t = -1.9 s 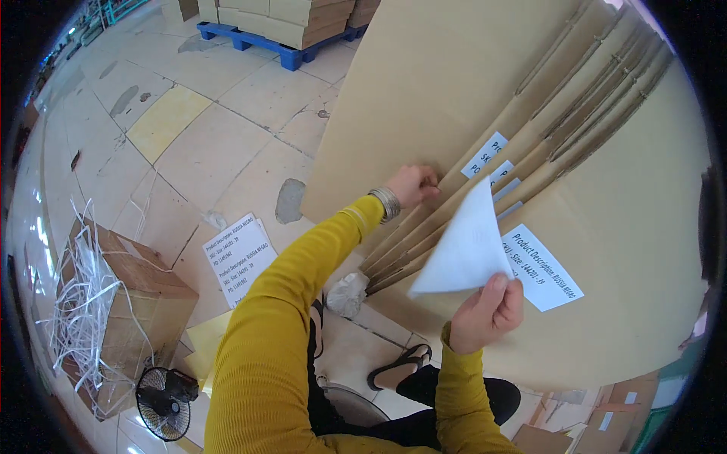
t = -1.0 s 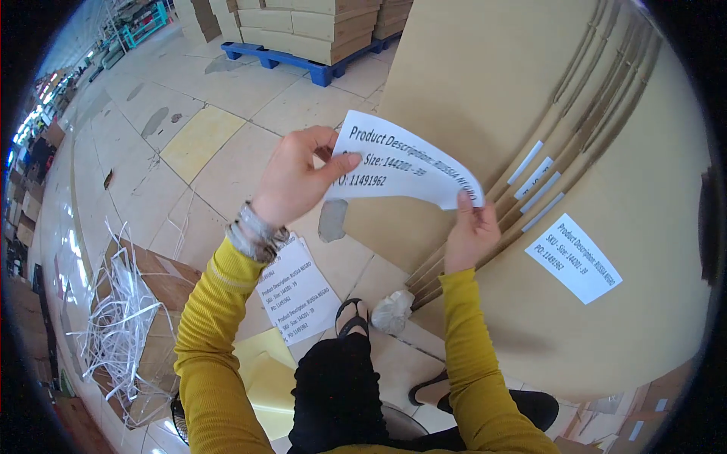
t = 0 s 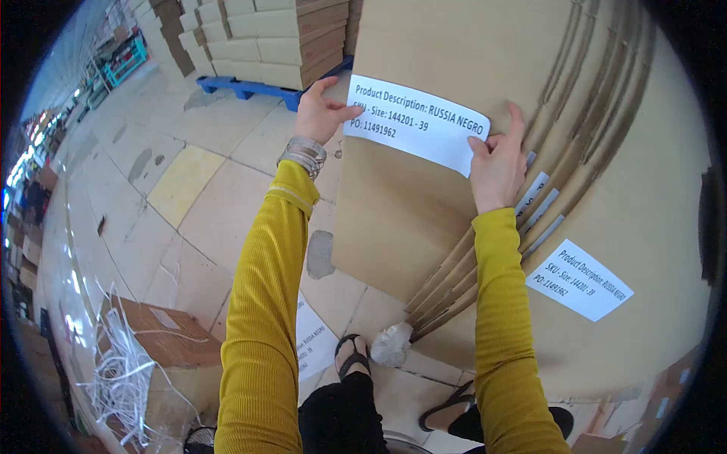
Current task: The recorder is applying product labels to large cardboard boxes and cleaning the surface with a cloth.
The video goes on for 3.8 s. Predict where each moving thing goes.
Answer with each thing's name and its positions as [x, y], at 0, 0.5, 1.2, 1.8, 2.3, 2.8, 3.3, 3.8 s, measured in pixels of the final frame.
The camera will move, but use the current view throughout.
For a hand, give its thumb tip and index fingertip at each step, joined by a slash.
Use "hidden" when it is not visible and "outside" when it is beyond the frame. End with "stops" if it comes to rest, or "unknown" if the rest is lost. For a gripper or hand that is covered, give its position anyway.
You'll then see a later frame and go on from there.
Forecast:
bundled white cloth: [392, 344] [392, 344] [392, 344] [392, 344] [392, 344] [390, 343] [351, 204] [415, 104]
left hand: [360, 112]/[336, 84] [355, 109]/[331, 83] [362, 108]/[337, 85] [364, 108]/[338, 83] [370, 113]/[335, 89] [364, 330]/[360, 305] [376, 215]/[352, 195] [436, 108]/[406, 94]
right hand: [478, 141]/[513, 109] [472, 140]/[512, 106] [474, 138]/[517, 102] [473, 139]/[516, 103] [469, 133]/[513, 95] [392, 354]/[386, 328] [447, 294]/[466, 270] [616, 280]/[640, 260]

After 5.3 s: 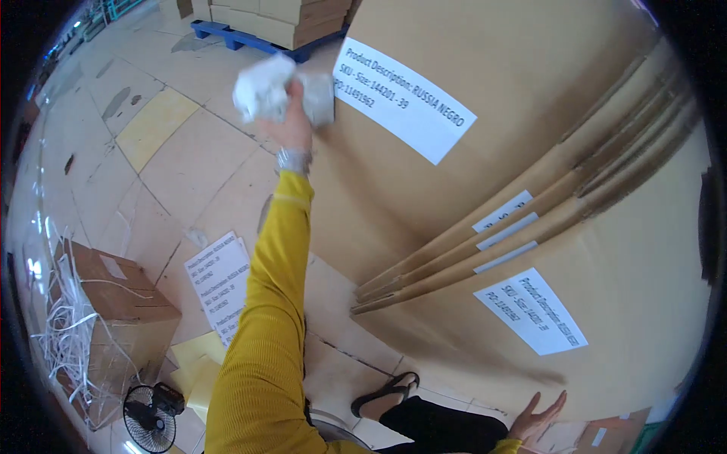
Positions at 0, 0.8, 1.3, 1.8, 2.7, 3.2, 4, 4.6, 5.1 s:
white product label: [403, 100] [403, 100] [417, 80] [515, 36] [511, 209] stops
white product label: hidden hidden hidden hidden [258, 316] [242, 300] [268, 284] [263, 287] [237, 279]
label sheet with yellow backing: [220, 286] [220, 286] [220, 286] [220, 286] [223, 287] [212, 273] [216, 261] [212, 264] [226, 254]
bundled white cloth: [278, 91] [275, 67] [310, 299] [321, 313] [296, 314] [308, 311] [314, 312] stops
flattened cardboard box: [466, 131] [466, 131] [416, 121] [429, 139] [450, 245] stops
left hand: [306, 86]/[286, 79] [308, 73]/[292, 66] [333, 312]/[325, 304] [343, 331]/[330, 321] [222, 293]/[211, 296] [197, 267]/[189, 265] [218, 260]/[220, 256] [218, 261]/[214, 259] [208, 262]/[203, 259]
right hand: [542, 396]/[565, 392] [539, 383]/[563, 376] [330, 98]/[323, 78] [404, 47]/[412, 29] [327, 267]/[331, 257] [301, 287]/[302, 278] [281, 254]/[278, 227] [281, 255]/[272, 249] [282, 260]/[274, 252]

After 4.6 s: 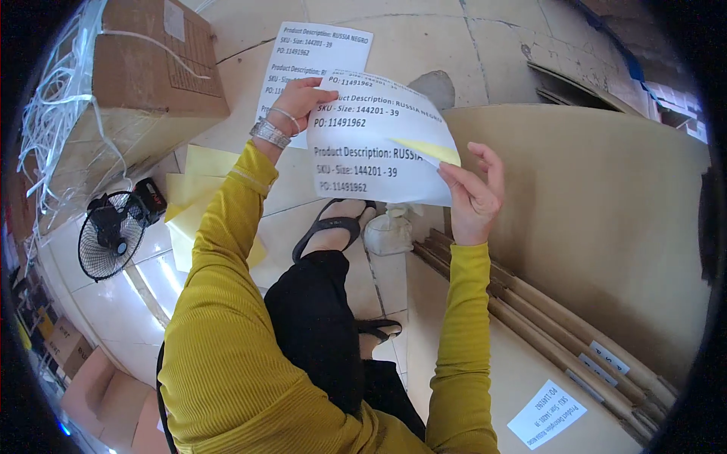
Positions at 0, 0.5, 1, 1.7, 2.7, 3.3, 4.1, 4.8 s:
white product label: [377, 174] [364, 149] [626, 193] [668, 245] [675, 234] [672, 256] stops
label sheet with yellow backing: [379, 131] [363, 100] [314, 105] stops
bundled white cloth: [390, 230] [390, 230] [390, 230] [390, 230] [390, 230] [390, 230] [583, 150] [677, 230]
left hand: [337, 94]/[325, 84] [312, 80]/[305, 70] [462, 48]/[469, 25] [678, 157]/[672, 147] [671, 147]/[665, 132] [387, 181]/[391, 159] [572, 205]/[574, 140] [660, 220]/[677, 194]
right hand: [445, 175]/[447, 164] [453, 192]/[459, 181] [635, 298]/[639, 298] [650, 293]/[654, 296] [653, 273]/[671, 303] [473, 225]/[504, 219] [491, 343]/[528, 329] [454, 388]/[474, 385]

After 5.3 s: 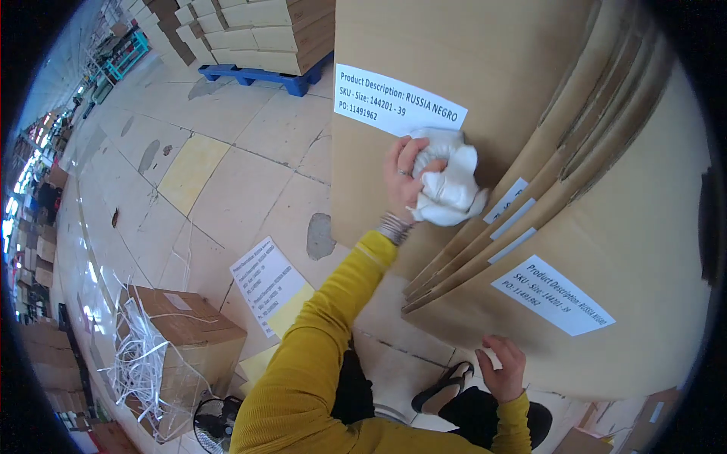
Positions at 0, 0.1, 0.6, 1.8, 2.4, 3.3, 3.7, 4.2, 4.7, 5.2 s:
white product label: [398, 106] [398, 106] [398, 106] [394, 118] [526, 198] [489, 202] stops
white product label: [276, 295] [276, 295] [276, 295] [276, 295] [276, 295] [327, 277] [338, 289] [336, 291] [332, 275] [335, 279]
label sheet with yellow backing: [277, 297] [277, 297] [277, 297] [277, 297] [277, 297] [310, 259] [328, 273] [326, 274] [316, 258] [315, 266]
bundled white cloth: [446, 178] [425, 160] [470, 145] [391, 327] [360, 336] stops
flattened cardboard box: [443, 113] [443, 113] [443, 113] [411, 169] [508, 213] [465, 234] stops
left hand: [434, 172]/[431, 155] [416, 151]/[403, 130] [457, 144]/[449, 117] [392, 334]/[391, 317] [282, 293]/[259, 295] [276, 272]/[277, 265] [298, 281]/[297, 273] [300, 283]/[298, 273] [282, 272]/[278, 263] [293, 270]/[296, 271]
right hand: [482, 355]/[486, 340] [484, 356]/[488, 342] [484, 354]/[487, 342] [361, 90]/[347, 76] [510, 163]/[513, 144] [340, 258]/[336, 236] [349, 258]/[340, 240] [346, 262]/[340, 252] [347, 249]/[341, 244] [348, 252]/[340, 249]

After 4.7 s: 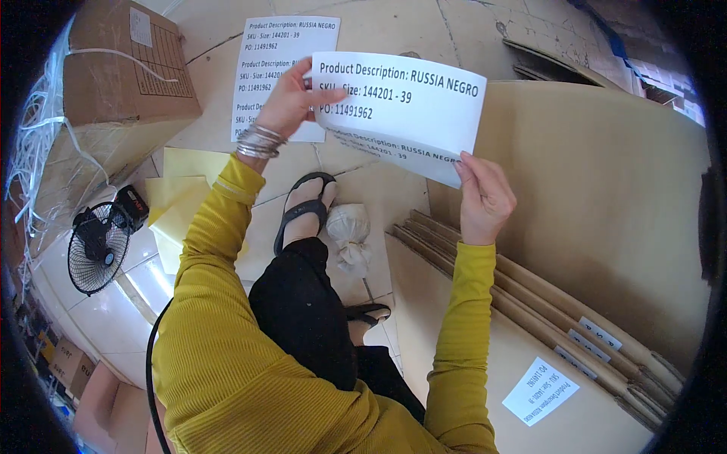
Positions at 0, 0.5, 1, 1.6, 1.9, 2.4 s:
white product label: [398, 155] [400, 166] [382, 165] [389, 157] [399, 112] [402, 113]
label sheet with yellow backing: [398, 116] [389, 124] [380, 130] [377, 112] [393, 129] [404, 128]
left hand: [341, 91]/[338, 69] [363, 105]/[354, 102] [346, 90]/[332, 93] [335, 79]/[340, 87] [289, 109]/[329, 106] [339, 132]/[349, 114]
right hand: [461, 165]/[466, 156] [457, 168]/[457, 158] [457, 162]/[459, 152] [460, 152]/[467, 143] [474, 118]/[487, 104] [465, 131]/[487, 112]

